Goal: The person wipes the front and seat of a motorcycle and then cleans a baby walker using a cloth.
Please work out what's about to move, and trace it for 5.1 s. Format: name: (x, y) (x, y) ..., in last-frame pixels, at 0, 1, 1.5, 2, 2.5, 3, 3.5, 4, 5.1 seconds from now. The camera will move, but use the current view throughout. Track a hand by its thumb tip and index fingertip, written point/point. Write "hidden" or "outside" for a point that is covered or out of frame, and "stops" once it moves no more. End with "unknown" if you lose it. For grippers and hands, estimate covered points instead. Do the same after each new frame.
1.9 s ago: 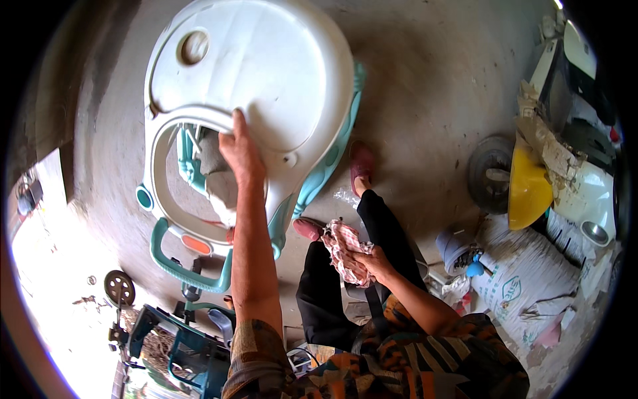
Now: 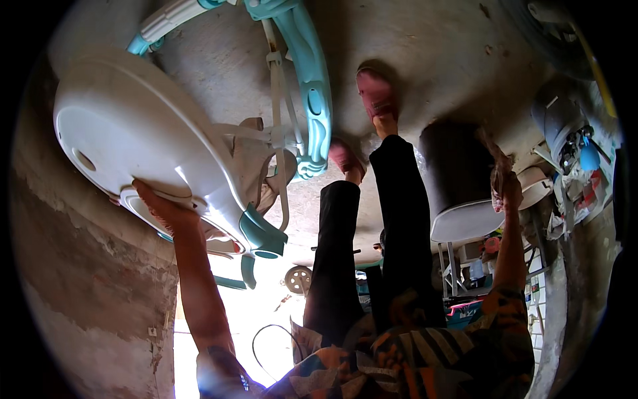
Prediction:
white and teal baby walker: (199, 150) (183, 144) (173, 164) (190, 163) (212, 187) (257, 222) (281, 265) (237, 210) (273, 257)
pink and white checked cloth: (497, 172) (408, 120) (293, 143) (283, 161) (268, 253) (262, 249) (182, 318) (246, 133) (271, 243)
left hand: (134, 183)/(146, 166) (144, 173)/(159, 155) (146, 166)/(171, 161) (150, 169)/(153, 150) (120, 238)/(121, 194) (227, 245)/(191, 261) (193, 279)/(148, 281) (191, 230)/(146, 242) (254, 273)/(231, 291)
right hand: (503, 171)/(506, 179) (433, 134)/(431, 120) (295, 127)/(293, 113) (276, 163)/(266, 126) (251, 268)/(228, 254) (246, 261)/(235, 253) (153, 348)/(142, 332) (211, 143)/(205, 103) (262, 250)/(248, 240)

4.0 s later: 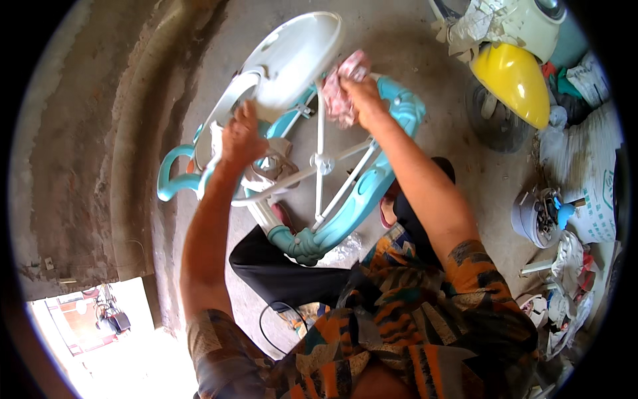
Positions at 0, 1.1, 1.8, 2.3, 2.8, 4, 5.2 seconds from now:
white and teal baby walker: (294, 145) (294, 177) (299, 173) stops
pink and white checked cloth: (343, 90) (321, 131) (320, 106) (327, 96) (327, 108) (338, 95) (367, 94)
left hand: (257, 137)/(249, 102) (272, 176)/(261, 153) (305, 174)/(293, 183) (298, 156)/(289, 165) (306, 254)/(294, 252) (311, 257)/(302, 254) (312, 253)/(304, 255)
right hand: (340, 75)/(340, 75) (327, 111)/(317, 115) (330, 77)/(320, 83) (332, 68)/(326, 73) (323, 88)/(322, 93) (320, 95)/(322, 103) (376, 51)/(369, 54)

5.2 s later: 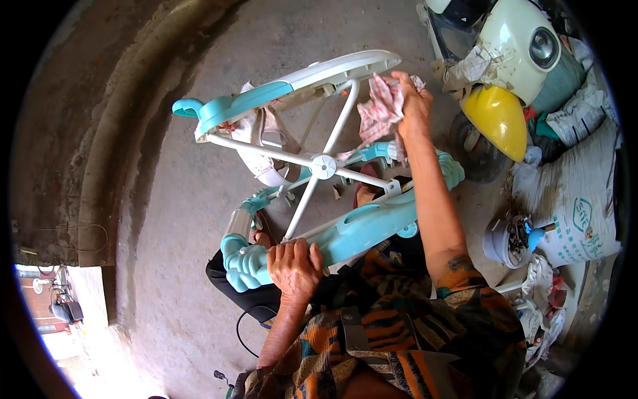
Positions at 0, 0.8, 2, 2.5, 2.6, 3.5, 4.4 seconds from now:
pink and white checked cloth: (383, 108) (314, 112) (349, 99) (346, 103) (349, 102) (349, 158) (349, 177)
right hand: (399, 74)/(391, 75) (328, 117)/(327, 115) (358, 91)/(349, 82) (361, 92)/(348, 75) (366, 109)/(346, 89) (350, 181)/(344, 165) (348, 178)/(342, 168)

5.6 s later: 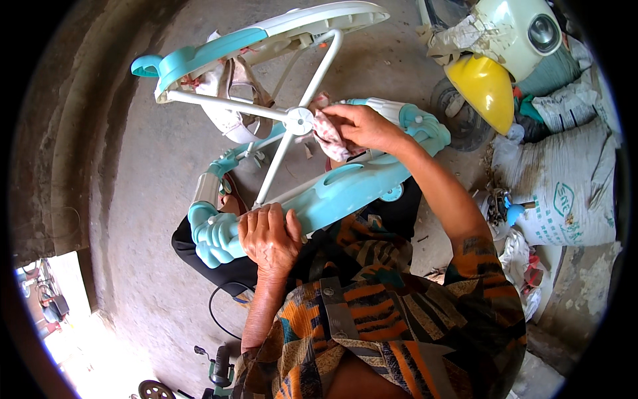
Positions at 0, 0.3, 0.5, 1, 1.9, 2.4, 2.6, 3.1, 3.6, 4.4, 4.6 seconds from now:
pink and white checked cloth: (331, 132) (328, 138) (345, 137) (324, 134) (335, 134) (329, 132) (319, 144) (306, 143) (308, 158) (278, 192) (272, 180)
left hand: (288, 211)/(276, 208) (288, 212)/(277, 208) (292, 212)/(279, 208) (292, 212)/(278, 207) (287, 212)/(277, 209) (287, 210)/(275, 204) (307, 198)/(282, 175) (266, 169)/(274, 151) (299, 147)/(282, 135) (259, 205)/(257, 203) (255, 183)/(253, 183)
right hand: (337, 132)/(323, 116) (342, 133)/(339, 127) (364, 140)/(362, 136) (329, 132)/(330, 130) (346, 135)/(341, 136) (339, 136)/(335, 130) (330, 145)/(325, 138) (328, 170)/(321, 148) (329, 166)/(325, 155) stops

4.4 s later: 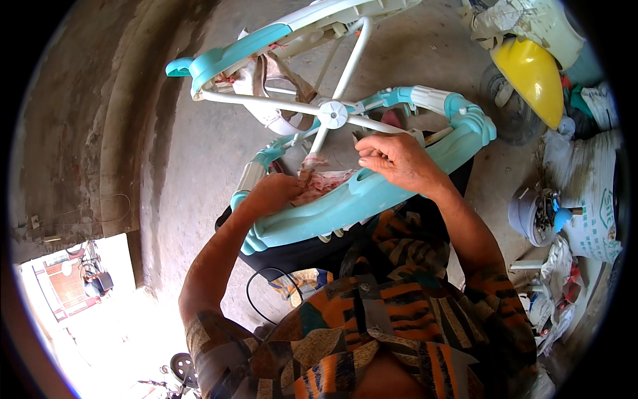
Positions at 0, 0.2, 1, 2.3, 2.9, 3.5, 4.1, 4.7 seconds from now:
white and teal baby walker: (328, 120) (329, 119) (328, 117) (326, 116) (328, 115) (334, 109) stops
pink and white checked cloth: (319, 183) (312, 170) (300, 174) (246, 99) (302, 107) (298, 116) (298, 103) (299, 114)
left hand: (299, 194)/(298, 192) (295, 173)/(293, 172) (290, 181)/(293, 179) (218, 102)/(217, 89) (297, 122)/(301, 108) (346, 63)/(342, 64) (366, 54)/(353, 43) (350, 89)/(354, 58)

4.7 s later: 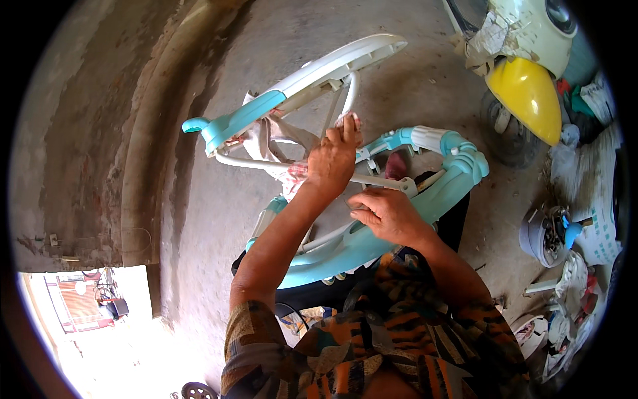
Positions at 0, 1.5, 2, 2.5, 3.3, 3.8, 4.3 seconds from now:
white and teal baby walker: (331, 168) (324, 175) (324, 173) (326, 173) (323, 178) (316, 180) (327, 174)
pink and white checked cloth: (301, 172) (315, 224) (342, 176) (303, 189) (362, 192) (294, 247) (310, 245)
left hand: (346, 145)/(347, 115) (310, 232)/(314, 226) (343, 198)/(353, 180) (305, 206)/(308, 195) (293, 249)/(288, 246) (263, 263)/(257, 247) (258, 265)/(262, 248)
right hand: (354, 215)/(357, 204) (356, 212)/(361, 204) (358, 212)/(362, 202) (359, 213)/(357, 199) (409, 158)/(410, 140) (297, 278)/(284, 264) (310, 280)/(306, 266)

